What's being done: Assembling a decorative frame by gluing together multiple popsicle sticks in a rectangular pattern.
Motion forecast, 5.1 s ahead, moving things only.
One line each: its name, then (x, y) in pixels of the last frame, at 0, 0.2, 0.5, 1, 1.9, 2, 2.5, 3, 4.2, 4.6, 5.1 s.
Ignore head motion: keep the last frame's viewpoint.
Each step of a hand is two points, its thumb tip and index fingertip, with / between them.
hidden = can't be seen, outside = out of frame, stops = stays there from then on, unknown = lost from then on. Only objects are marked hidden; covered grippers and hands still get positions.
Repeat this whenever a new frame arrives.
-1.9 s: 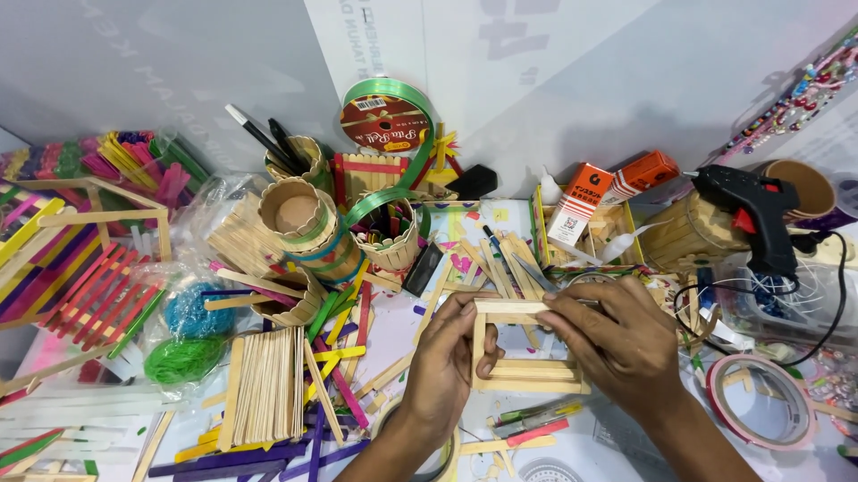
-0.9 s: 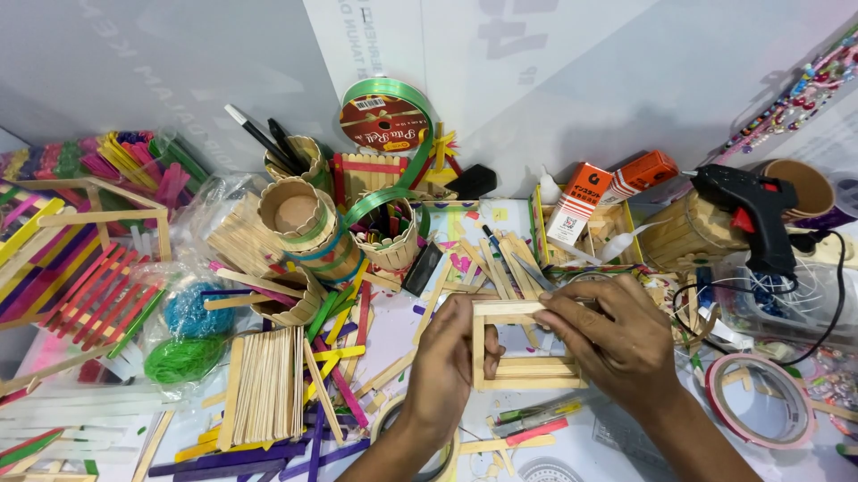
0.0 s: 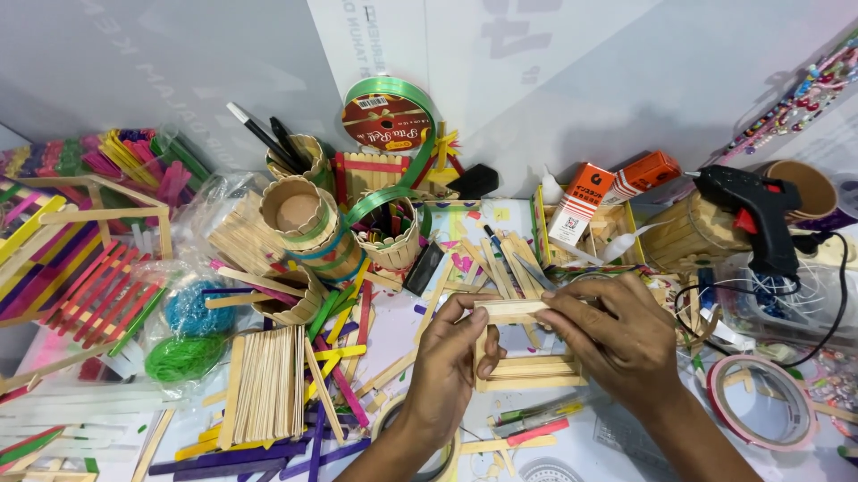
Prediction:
rectangular popsicle stick frame: (527, 345) (527, 345) (527, 342) (523, 337) (528, 343) (531, 345) (530, 348) (530, 352) (534, 357) stops
left hand: (483, 311)/(490, 313) (484, 309)/(493, 310) (481, 309)/(490, 308) (471, 305)/(476, 309) (483, 315)/(487, 324) (485, 315)/(493, 322) (487, 315)/(499, 309) (492, 315)/(499, 320) (504, 323)/(507, 327) (491, 321)/(510, 327) (495, 317)/(511, 330)
right hand: (540, 313)/(549, 295) (541, 317)/(550, 295) (562, 314)/(559, 291) (588, 302)/(578, 285) (557, 322)/(567, 297) (550, 322)/(559, 299) (541, 322)/(551, 307) (530, 322)/(532, 309) (519, 326)/(523, 312) stops

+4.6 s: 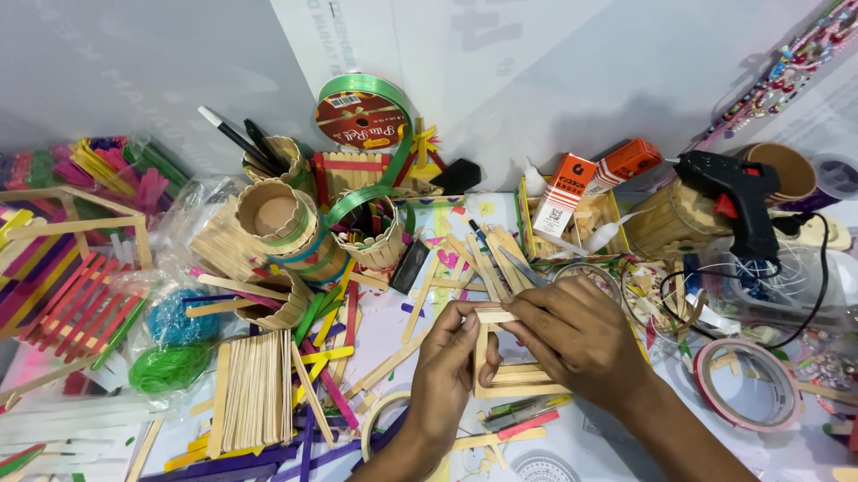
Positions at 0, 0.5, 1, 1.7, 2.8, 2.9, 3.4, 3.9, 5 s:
rectangular popsicle stick frame: (523, 353) (525, 353) (516, 340) (514, 340) (517, 326) (517, 327) (513, 340) (499, 332) (543, 346)
left hand: (475, 316)/(495, 322) (479, 313)/(496, 324) (463, 315)/(483, 315) (456, 313)/(474, 323) (453, 310)/(469, 287) (453, 306)/(476, 290) (459, 300)/(472, 295) (441, 291)/(454, 289) (476, 322)/(488, 321)
right hand: (505, 323)/(510, 308) (506, 323)/(510, 306) (537, 322)/(541, 289) (562, 318)/(553, 295) (592, 297)/(583, 282) (590, 294)/(578, 277) (568, 289)/(557, 277) (578, 276)/(558, 269) (557, 283)/(547, 281)

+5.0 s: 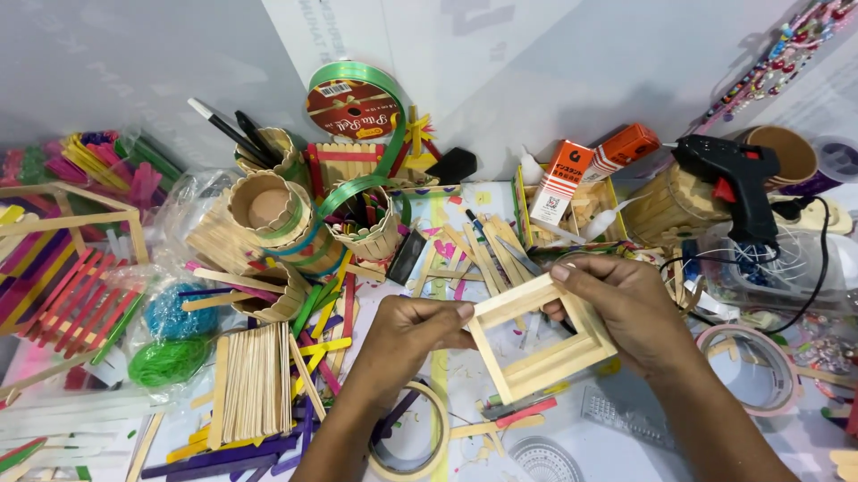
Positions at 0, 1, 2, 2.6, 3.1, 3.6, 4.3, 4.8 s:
rectangular popsicle stick frame: (539, 335) (505, 289) (508, 297) stops
small white glue bottle with long nozzle: (599, 224) (599, 224) (611, 250) (584, 285) (554, 298) (547, 298) (549, 295) (649, 231)
left hand: (471, 312)/(484, 311) (434, 283)/(446, 287) (442, 287)/(452, 288) (442, 287)/(452, 290) (446, 289)/(457, 290) (446, 288)/(459, 293) (448, 288)/(459, 291) (447, 288)/(456, 301)
right hand: (553, 271)/(543, 270) (607, 244)/(636, 228) (619, 243)/(609, 198) (584, 300)/(576, 270) (557, 310)/(545, 285) (552, 305)/(537, 284) (557, 301)/(539, 282) (634, 242)/(654, 205)

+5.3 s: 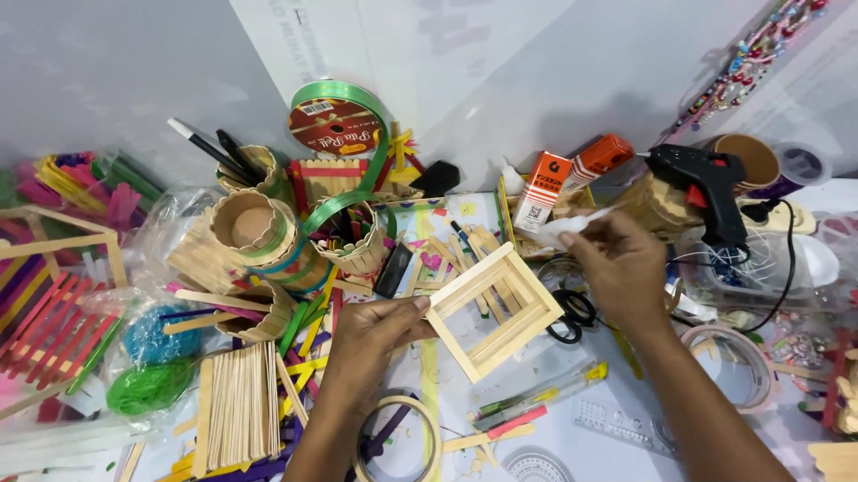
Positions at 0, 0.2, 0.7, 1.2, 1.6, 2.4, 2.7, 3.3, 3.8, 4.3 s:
rectangular popsicle stick frame: (492, 312) (493, 313) (499, 318) (511, 331) (519, 332) (521, 333) (524, 338) (523, 339) (497, 389) (487, 390)
small white glue bottle with long nozzle: (560, 232) (546, 232) (528, 238) stops
left hand: (426, 304)/(437, 304) (428, 304)/(439, 310) (433, 306)/(444, 312) (443, 315)/(454, 317) (449, 318)/(458, 310) (453, 320)/(460, 316) (456, 327)/(463, 320) (454, 332)/(464, 321) (486, 345)/(495, 318) (470, 339)/(476, 318)
right hand: (565, 238)/(570, 224) (548, 245)/(553, 225) (577, 241)/(562, 217) (539, 268)/(528, 264) (546, 266)/(537, 263) (548, 266)/(539, 262) (547, 268)/(540, 260) (547, 272)/(540, 264) (495, 322)/(487, 324) (530, 289)/(507, 299)

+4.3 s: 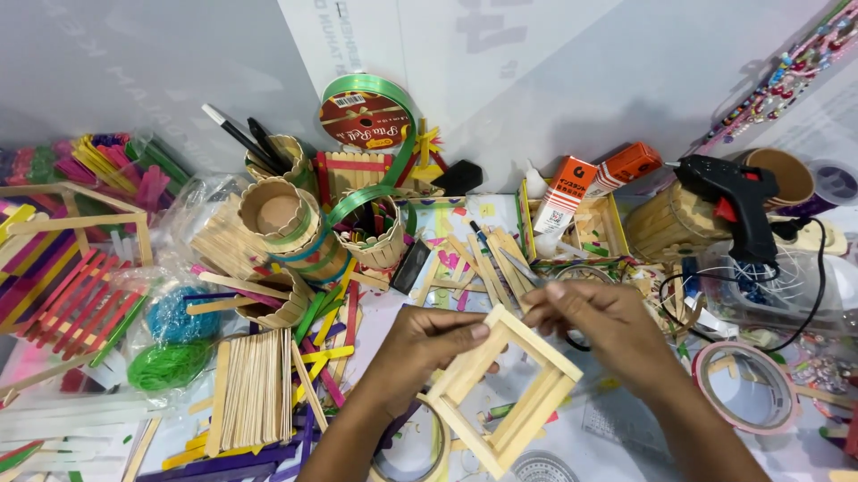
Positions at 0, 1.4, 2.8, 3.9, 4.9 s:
rectangular popsicle stick frame: (503, 390) (504, 352) (475, 394) (473, 398) (462, 391)
left hand: (488, 338)/(494, 317) (507, 361)/(497, 283) (473, 332)/(492, 316) (479, 340)/(490, 316) (464, 335)/(476, 310)
right hand: (551, 292)/(526, 301) (528, 327)/(531, 295) (519, 352)/(517, 303) (528, 377)/(510, 338) (537, 249)/(556, 252)

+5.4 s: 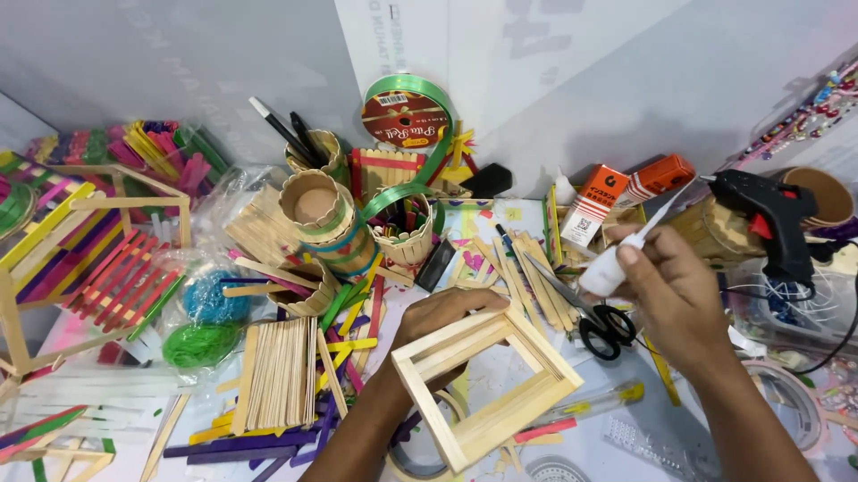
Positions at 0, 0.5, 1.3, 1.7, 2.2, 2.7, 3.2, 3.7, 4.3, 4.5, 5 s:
small white glue bottle with long nozzle: (610, 266) (629, 283) (612, 293) (610, 293) (611, 294) (612, 292) (638, 255) (583, 246) stops
right hand: (625, 255)/(607, 235) (628, 303)/(620, 272) (633, 294)/(604, 282) (629, 293)/(603, 284) (630, 293)/(604, 285) (638, 291)/(605, 283) (625, 266)/(633, 223) (572, 258)/(590, 258) (553, 310)/(523, 335) (540, 316)/(538, 351) (537, 319)/(533, 346)

